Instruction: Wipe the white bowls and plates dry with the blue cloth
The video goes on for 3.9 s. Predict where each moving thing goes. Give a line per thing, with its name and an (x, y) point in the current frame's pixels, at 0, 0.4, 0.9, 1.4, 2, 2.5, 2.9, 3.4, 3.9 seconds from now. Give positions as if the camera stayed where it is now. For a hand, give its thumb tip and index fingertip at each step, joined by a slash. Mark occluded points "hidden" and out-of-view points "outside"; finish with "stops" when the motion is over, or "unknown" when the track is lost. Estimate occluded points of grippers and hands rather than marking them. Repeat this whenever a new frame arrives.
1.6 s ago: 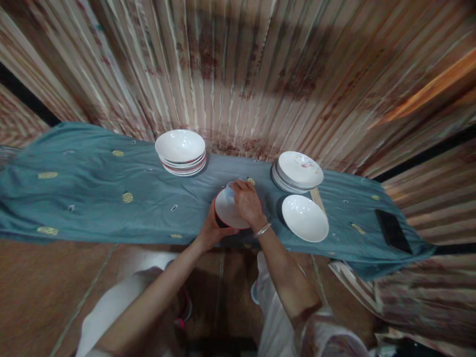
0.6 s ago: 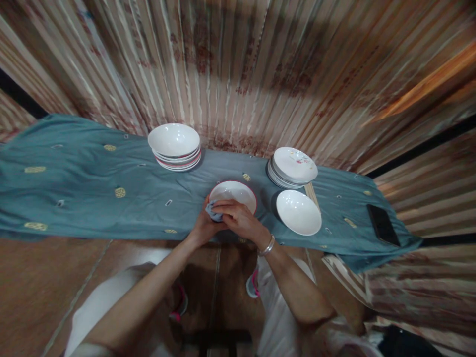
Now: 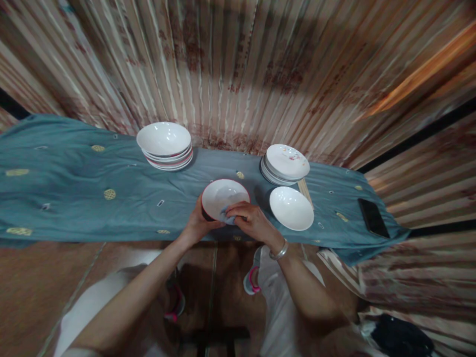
blue cloth: (228, 215) (244, 209) (253, 238) (254, 230) (320, 231) (323, 231) (321, 230) (317, 229) (323, 225)
red-rimmed white bowl: (225, 201) (225, 201) (226, 200) (231, 199) (284, 198) (294, 205) stops
left hand: (226, 221)/(210, 193) (225, 221)/(209, 192) (226, 221)/(207, 188) (231, 219)/(213, 186) (285, 223)/(265, 182) (296, 227)/(278, 190) (295, 227)/(278, 191) (296, 227)/(271, 189) (293, 230)/(265, 191)
right hand: (236, 217)/(223, 220) (250, 208)/(241, 205) (251, 224)/(250, 233) (253, 214)/(246, 199) (319, 214)/(304, 202) (323, 217)/(311, 215) (321, 217)/(309, 215) (317, 215)/(305, 214) (329, 213)/(315, 210)

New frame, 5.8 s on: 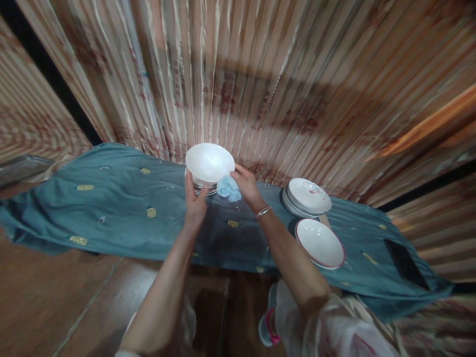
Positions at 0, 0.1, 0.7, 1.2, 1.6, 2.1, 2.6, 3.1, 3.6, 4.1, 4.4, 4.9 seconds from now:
blue cloth: (228, 188) (236, 198) (259, 252) (271, 235) (254, 217) (255, 218) (250, 213) (248, 212) (248, 218) (249, 223) (249, 226) (254, 233)
plain white bowl: (210, 163) (219, 168) (251, 220) (251, 220) (251, 219) (259, 221) stops
right hand: (230, 174)/(226, 166) (238, 180)/(236, 172) (265, 235)/(262, 226) (282, 226)/(276, 221) (260, 219)/(255, 217) (260, 223)/(256, 226) (252, 216)/(248, 206) (250, 210)/(249, 200) (249, 214)/(242, 205) (251, 221)/(242, 219) (253, 226)/(245, 227) (257, 234)/(253, 240)

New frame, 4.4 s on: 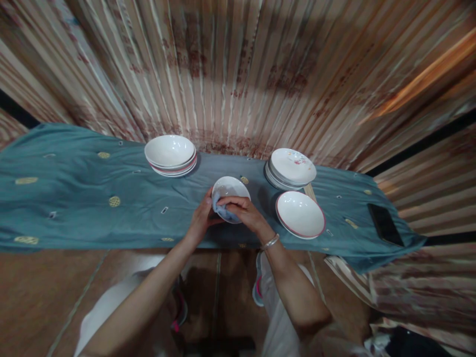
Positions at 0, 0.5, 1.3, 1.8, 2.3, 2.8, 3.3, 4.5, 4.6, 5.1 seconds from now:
blue cloth: (221, 206) (226, 213) (236, 203) (238, 190) (238, 184) (233, 184) (231, 183) (225, 208) (225, 212) (230, 208)
left hand: (211, 196)/(214, 187) (220, 201)/(215, 188) (220, 201)/(216, 188) (219, 201)/(216, 188) (222, 201)/(217, 188) stops
right hand: (225, 207)/(216, 208) (229, 214)/(226, 220) (239, 208)/(232, 214) (242, 201)/(232, 197) (240, 198)/(232, 186) (235, 196)/(227, 182) (232, 195)/(224, 180) (224, 208)/(216, 203) (225, 210)/(216, 207) (233, 213)/(222, 215)

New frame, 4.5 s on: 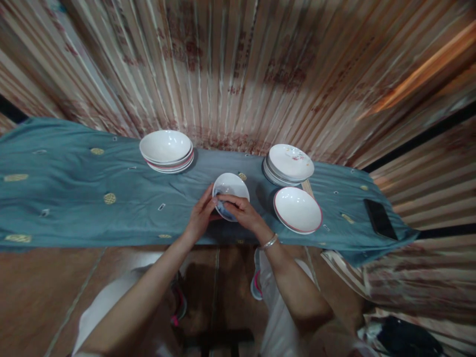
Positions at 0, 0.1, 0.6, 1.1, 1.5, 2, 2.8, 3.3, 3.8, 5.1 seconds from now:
blue cloth: (222, 204) (223, 208) (228, 204) (234, 194) (235, 187) (232, 185) (224, 202) (226, 211) (229, 214) (238, 187)
right hand: (221, 204)/(213, 200) (222, 206)/(214, 203) (230, 210)/(220, 212) (234, 205)/(226, 204) (234, 201)/(223, 192) (228, 200)/(221, 188) (221, 200)/(214, 194) (224, 207)/(217, 207) (232, 216)/(225, 219) (239, 198)/(230, 194)

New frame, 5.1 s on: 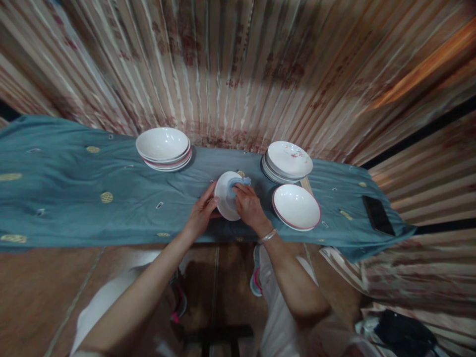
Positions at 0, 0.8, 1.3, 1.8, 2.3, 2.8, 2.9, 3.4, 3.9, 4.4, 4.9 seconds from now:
blue cloth: (237, 184) (227, 187) (224, 200) (226, 208) (227, 211) (233, 198) (234, 196) (233, 188) (225, 190) (225, 206) (228, 210)
right hand: (238, 196)/(229, 191) (227, 196)/(220, 183) (223, 198)/(215, 192) (224, 203)/(217, 203) (228, 209)/(220, 213) (232, 205)/(229, 210) (233, 204)/(229, 209) (231, 200)/(223, 194) (223, 201)/(215, 192) (221, 207)/(217, 206) (229, 218)/(224, 216)

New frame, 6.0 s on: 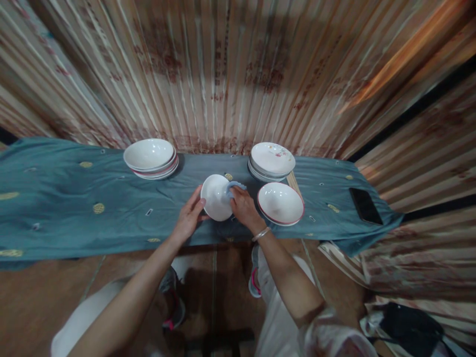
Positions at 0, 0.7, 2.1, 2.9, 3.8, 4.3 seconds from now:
blue cloth: (234, 188) (226, 178) (221, 214) (227, 212) (232, 206) (237, 192)
plain white bowl: (218, 197) (218, 197) (217, 196) (205, 196) (202, 195) (200, 191)
left hand: (208, 198)/(201, 185) (209, 199)/(203, 186) (205, 196)/(200, 186) (189, 201)/(184, 191) (206, 213)/(215, 212) (197, 194)/(198, 198)
right hand: (232, 198)/(225, 192) (220, 188)/(215, 178) (212, 206)/(215, 215) (220, 197)/(221, 206) (230, 189)/(230, 197) (243, 175)/(238, 183)

